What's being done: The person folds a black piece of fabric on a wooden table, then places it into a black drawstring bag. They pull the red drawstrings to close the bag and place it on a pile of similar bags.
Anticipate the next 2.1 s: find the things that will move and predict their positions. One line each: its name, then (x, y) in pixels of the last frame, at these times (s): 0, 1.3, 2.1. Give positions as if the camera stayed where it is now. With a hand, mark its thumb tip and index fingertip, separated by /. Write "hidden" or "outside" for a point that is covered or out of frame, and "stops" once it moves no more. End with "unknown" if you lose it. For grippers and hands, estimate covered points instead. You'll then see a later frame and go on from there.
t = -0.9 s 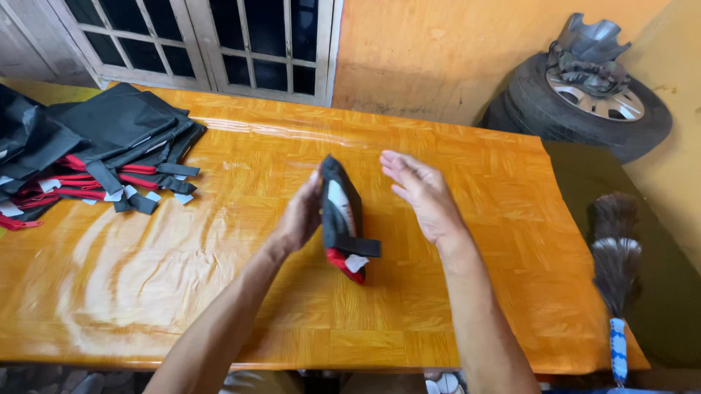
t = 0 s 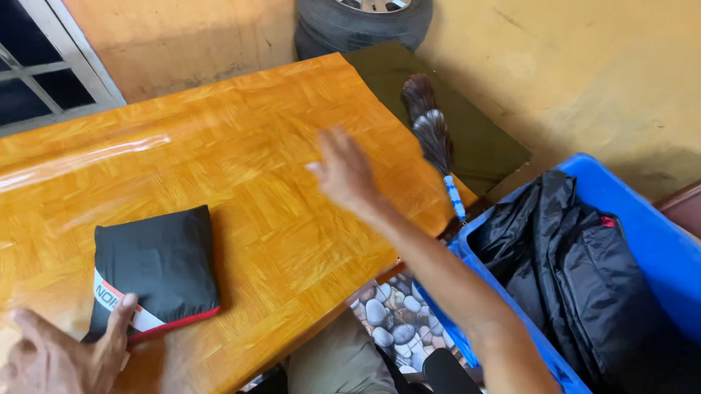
black pouch with red trim and white label stripe: (156, 274) (133, 282) (137, 256)
feather duster with blue handle: (434, 140) (196, 238) (201, 272)
left hand: (134, 302)/(28, 328) (116, 302)/(85, 306) (178, 307)/(131, 300)
right hand: (313, 165)/(319, 132) (271, 263)/(226, 259) (270, 269)/(236, 253)

